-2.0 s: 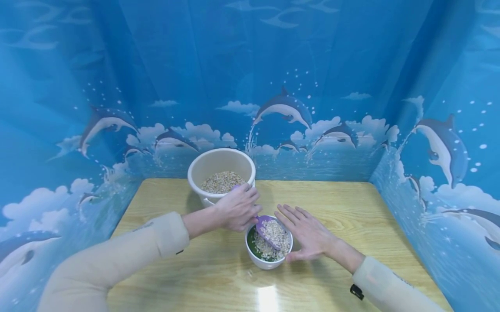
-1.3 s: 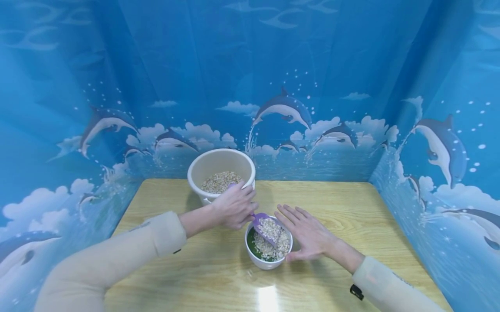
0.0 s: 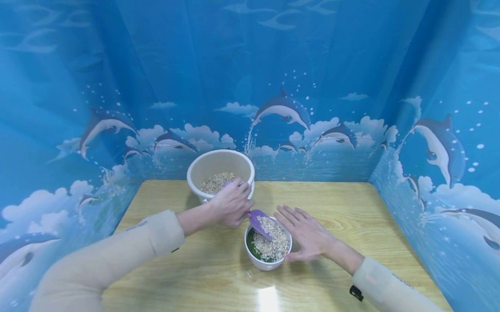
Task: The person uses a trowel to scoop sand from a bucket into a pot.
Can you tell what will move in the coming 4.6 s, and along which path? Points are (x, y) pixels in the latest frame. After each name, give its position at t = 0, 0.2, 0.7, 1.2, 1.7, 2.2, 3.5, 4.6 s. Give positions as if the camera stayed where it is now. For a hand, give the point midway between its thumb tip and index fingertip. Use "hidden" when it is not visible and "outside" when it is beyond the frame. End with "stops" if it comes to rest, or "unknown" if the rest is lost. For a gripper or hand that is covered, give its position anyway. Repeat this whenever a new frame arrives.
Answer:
purple plastic trowel: (257, 221) (256, 220) (252, 219) (249, 219) (246, 219) (247, 218) (240, 204) (221, 176)
left hand: (247, 210) (246, 210) (242, 208) (240, 207) (239, 206) (240, 204) (229, 191) (208, 165)
right hand: (278, 235) (279, 235) (278, 235) (278, 235) (278, 236) (278, 236) (275, 231) (254, 195)

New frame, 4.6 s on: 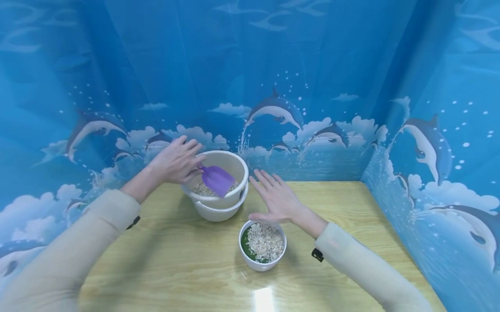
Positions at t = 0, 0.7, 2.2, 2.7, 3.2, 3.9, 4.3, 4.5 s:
purple plastic trowel: (214, 178) (207, 171) (203, 169) (203, 168) (205, 170) (207, 172) stops
left hand: (201, 166) (194, 162) (192, 162) (191, 160) (195, 161) (198, 161) stops
right hand: (248, 195) (237, 181) unknown

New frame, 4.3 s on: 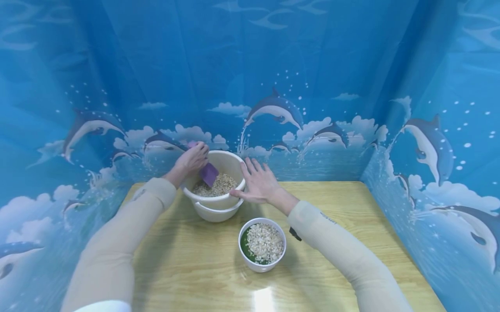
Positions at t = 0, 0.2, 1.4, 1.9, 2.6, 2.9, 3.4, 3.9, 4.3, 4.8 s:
purple plastic trowel: (208, 172) (208, 173) (211, 174) (212, 175) (213, 178) (213, 178) (213, 181) (214, 184) stops
left hand: (199, 162) (199, 161) (207, 164) (210, 165) (210, 168) (211, 169) (211, 173) (212, 176) (214, 177) (213, 180)

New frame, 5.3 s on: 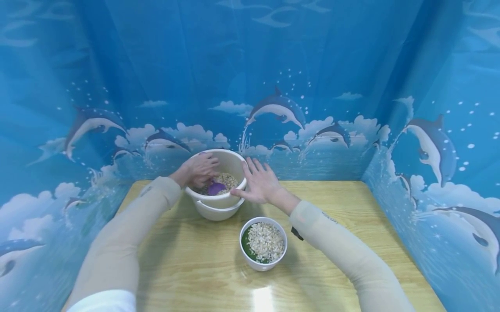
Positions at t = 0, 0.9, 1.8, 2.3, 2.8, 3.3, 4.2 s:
purple plastic trowel: (216, 186) (217, 186) (217, 182) (216, 180) (214, 177) (211, 176) (211, 174)
left hand: (214, 181) (215, 180) (210, 174) (205, 171) (203, 169) (199, 168) (198, 168)

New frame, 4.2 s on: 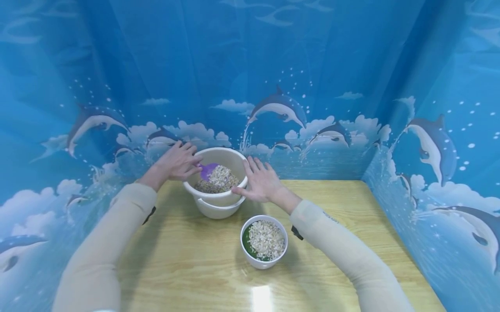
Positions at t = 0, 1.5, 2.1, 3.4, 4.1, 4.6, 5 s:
purple plastic trowel: (212, 172) (216, 179) (219, 185) (228, 205) (231, 216) (233, 224) (233, 226)
left hand: (199, 167) (201, 172) (205, 179) (213, 199) (215, 209) (216, 216) (216, 218)

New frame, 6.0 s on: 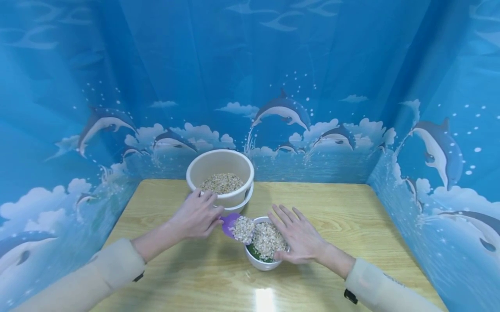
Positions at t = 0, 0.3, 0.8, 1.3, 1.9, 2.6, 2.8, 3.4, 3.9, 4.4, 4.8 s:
purple plastic trowel: (235, 226) (234, 226) (235, 226) (236, 225) (237, 225) (238, 226) (239, 228) (244, 231) (247, 232) stops
left hand: (219, 218) (220, 218) (220, 217) (220, 217) (222, 216) (223, 217) (224, 217) (233, 219) (233, 223) stops

